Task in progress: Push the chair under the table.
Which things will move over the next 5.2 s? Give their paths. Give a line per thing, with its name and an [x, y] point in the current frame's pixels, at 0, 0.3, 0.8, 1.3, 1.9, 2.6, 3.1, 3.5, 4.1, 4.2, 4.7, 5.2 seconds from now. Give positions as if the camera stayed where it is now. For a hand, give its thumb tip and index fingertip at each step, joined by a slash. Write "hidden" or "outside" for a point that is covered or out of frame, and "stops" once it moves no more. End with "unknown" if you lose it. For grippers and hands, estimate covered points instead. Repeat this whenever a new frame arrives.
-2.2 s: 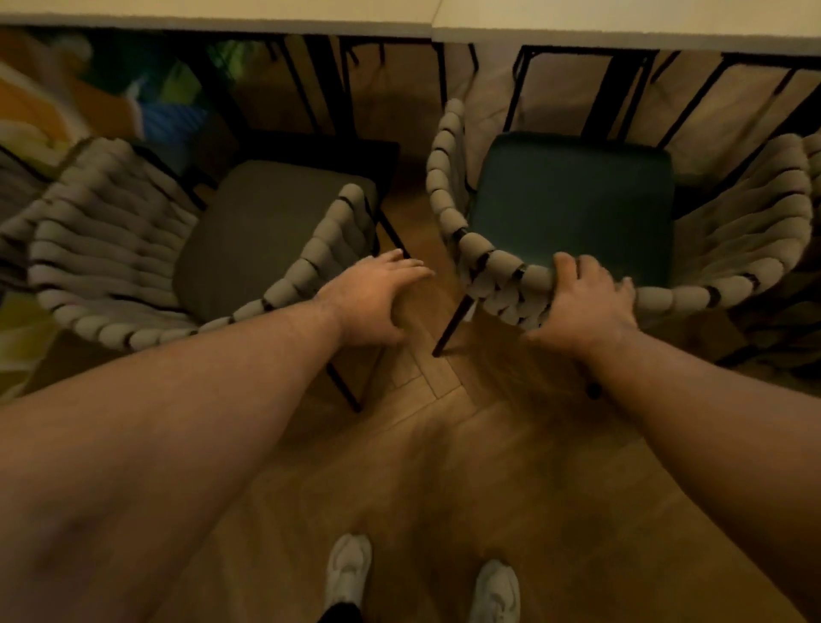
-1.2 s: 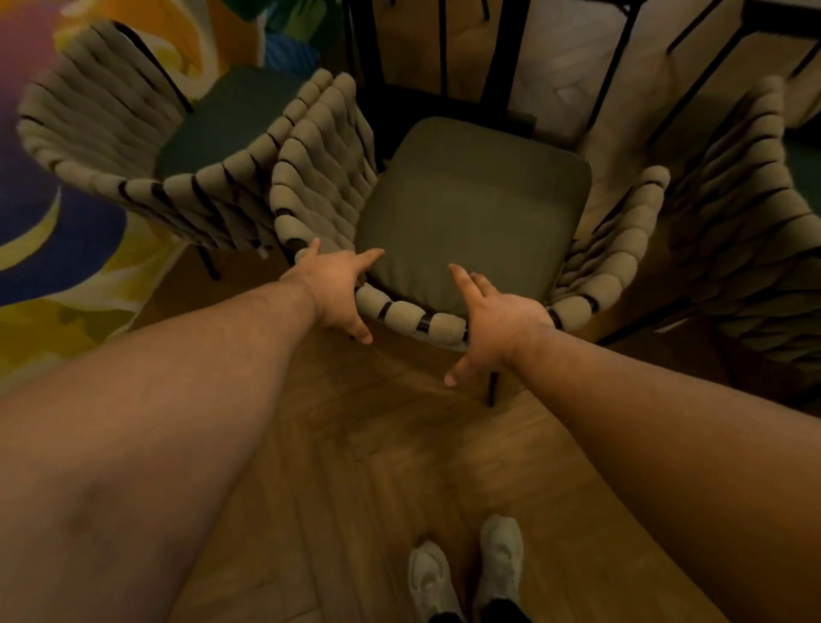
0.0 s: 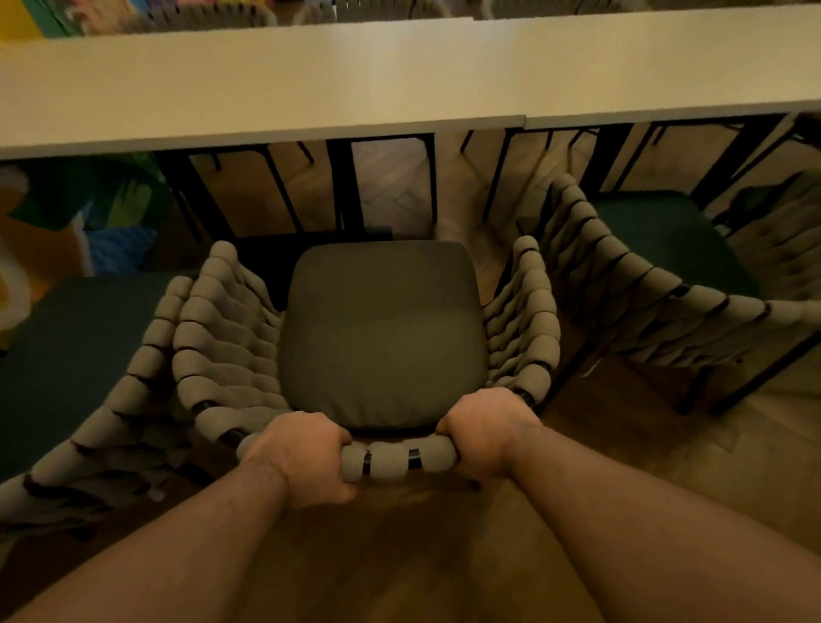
woven chair with olive seat: [378, 347] [381, 323] [386, 299] [390, 300] [388, 297] stops
woven chair with green seat: [77, 385] [77, 385] [77, 385] [77, 385] [77, 385] [2, 404] [28, 396] [25, 395] [15, 401] [15, 402] [42, 349] [62, 317]
left hand: [358, 484]/[353, 462] [370, 438]/[358, 419] [385, 397]/[372, 382] [386, 395]/[374, 381] [371, 402]/[362, 370] outside outside outside outside outside outside outside
right hand: [450, 457]/[440, 447] [452, 409]/[444, 398] [460, 373]/[454, 361] [459, 375]/[454, 361] [432, 396]/[419, 366] outside outside outside outside outside [17, 449]/[26, 431] [39, 399]/[49, 386]

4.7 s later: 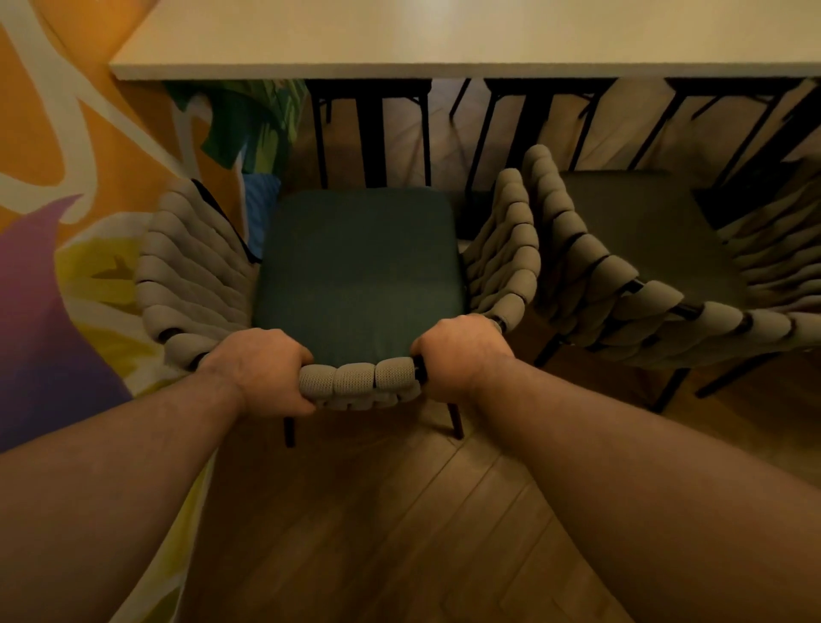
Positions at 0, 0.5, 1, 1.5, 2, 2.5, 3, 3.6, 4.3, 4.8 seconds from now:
woven chair with green seat: [353, 283] [356, 259] [362, 256] [364, 253] [363, 252] [365, 258] [355, 242] [357, 225] [354, 221] [351, 212]
left hand: [325, 400]/[313, 380] [326, 351]/[315, 329] [328, 350]/[308, 329] [347, 346]/[315, 328] [284, 289]/[185, 300] [279, 315]/[268, 306] [266, 315]/[264, 310] [277, 253]/[270, 257] [326, 267]/[316, 251] [316, 251]/[314, 244]
right hand: [417, 379]/[415, 361] [413, 331]/[414, 318] [410, 333]/[415, 320] [387, 305]/[396, 313] [402, 291]/[456, 333] [394, 314]/[409, 313] [390, 316]/[397, 309] [391, 260]/[406, 259] [369, 274]/[382, 258] [384, 249]/[388, 243]

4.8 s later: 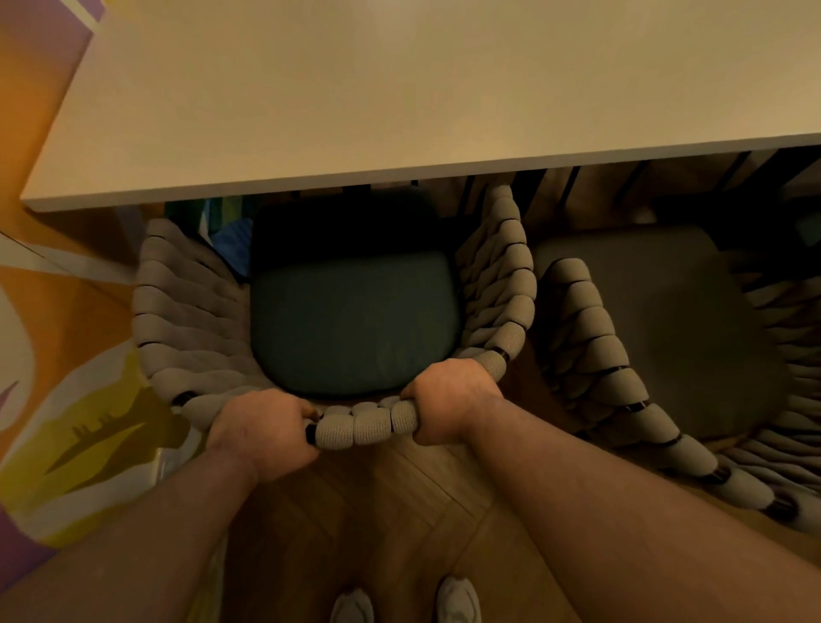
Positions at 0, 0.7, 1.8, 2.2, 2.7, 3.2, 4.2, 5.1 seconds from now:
woven chair with olive seat: [680, 347] [680, 347] [680, 347] [694, 348] [657, 346] [657, 346] [647, 305] [648, 293]
woven chair with green seat: [350, 315] [348, 313] [407, 307] stops
left hand: [327, 439]/[322, 417] [321, 433]/[317, 414] outside outside/[775, 526] outside/[777, 488] [817, 504]/[774, 484] [766, 399]/[726, 406] [767, 409]/[753, 393]
right hand: [409, 426]/[411, 411] [410, 419]/[405, 397] outside outside outside outside outside outside

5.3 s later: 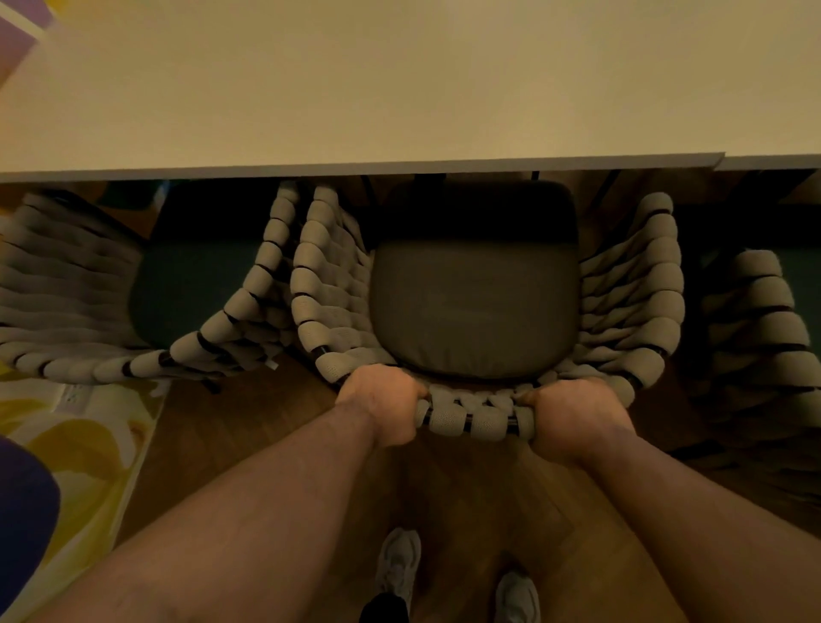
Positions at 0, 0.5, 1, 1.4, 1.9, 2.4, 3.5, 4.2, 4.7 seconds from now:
woven chair with olive seat: [477, 302] [472, 294] [464, 293] [459, 291] [436, 297] stops
woven chair with green seat: [776, 340] [776, 340] [776, 340] [776, 340] [776, 340] [776, 340] outside outside outside
left hand: [417, 420]/[426, 403] [416, 411]/[429, 392] [427, 418]/[429, 398] [418, 420]/[430, 403] [472, 473]/[473, 403] outside outside outside outside
right hand: [525, 422]/[516, 408] [527, 410]/[525, 405] [531, 413]/[528, 386] [534, 413]/[532, 384] [694, 541]/[709, 472] outside outside outside outside

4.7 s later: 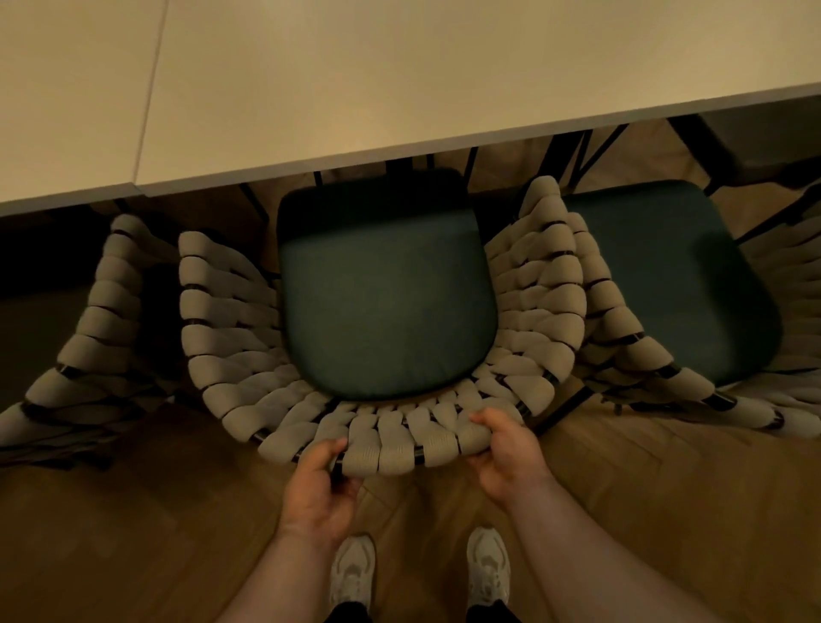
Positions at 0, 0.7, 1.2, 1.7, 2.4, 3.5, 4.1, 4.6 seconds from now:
woven chair with green seat: [387, 308] [382, 286] [377, 280] [378, 281] [372, 284] [368, 277] stops
woven chair with green seat: [699, 289] [699, 289] [699, 289] [699, 289] [699, 289] [699, 289] [723, 287] [692, 292]
left hand: [351, 444]/[349, 433] [333, 364]/[311, 312] [359, 390]/[372, 359] [355, 380]/[374, 345] [340, 381]/[358, 352] [506, 459]/[492, 368] outside/[696, 390] [790, 394]/[771, 405]
right hand: [466, 421]/[473, 406] [455, 347]/[458, 341] [464, 362]/[448, 351] [450, 349]/[447, 345] [434, 358]/[434, 358] [677, 451]/[707, 370] outside outside

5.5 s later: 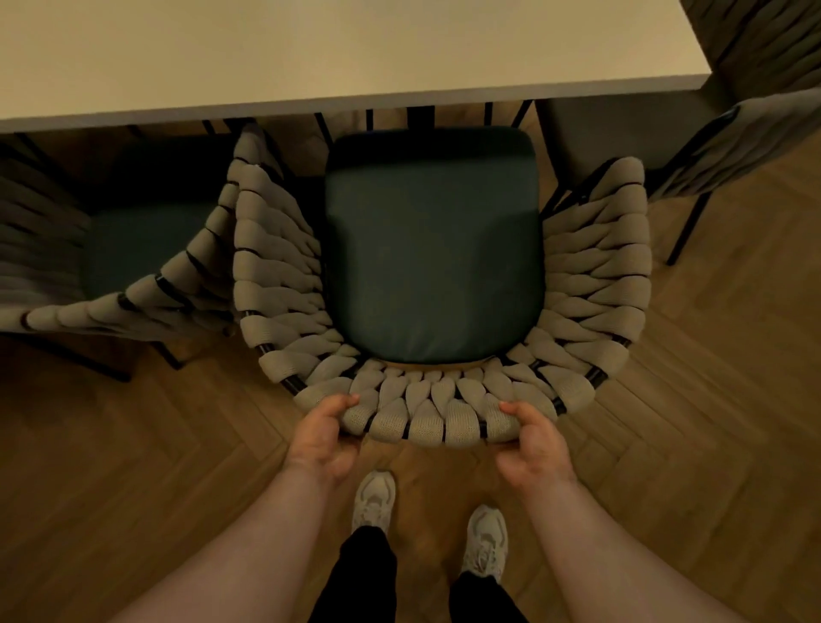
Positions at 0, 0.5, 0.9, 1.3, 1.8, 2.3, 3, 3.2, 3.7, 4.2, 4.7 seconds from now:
woven chair with green seat: [436, 263] [434, 254] [436, 250] [440, 251] [428, 240] [423, 246] [410, 233] stops
left hand: [363, 401]/[367, 391] [342, 333]/[319, 340] [345, 310]/[324, 254] [378, 355]/[385, 341] [380, 318]/[384, 305] [384, 314]/[387, 303] [434, 314]/[429, 296] [527, 288]/[519, 244] outside outside outside
right hand: [493, 411]/[498, 400] [511, 333]/[523, 352] [496, 325]/[500, 309] [479, 355]/[470, 341] [474, 315]/[466, 307] [477, 309]/[470, 306] [586, 310]/[576, 269] [744, 304]/[732, 247] outside outside outside

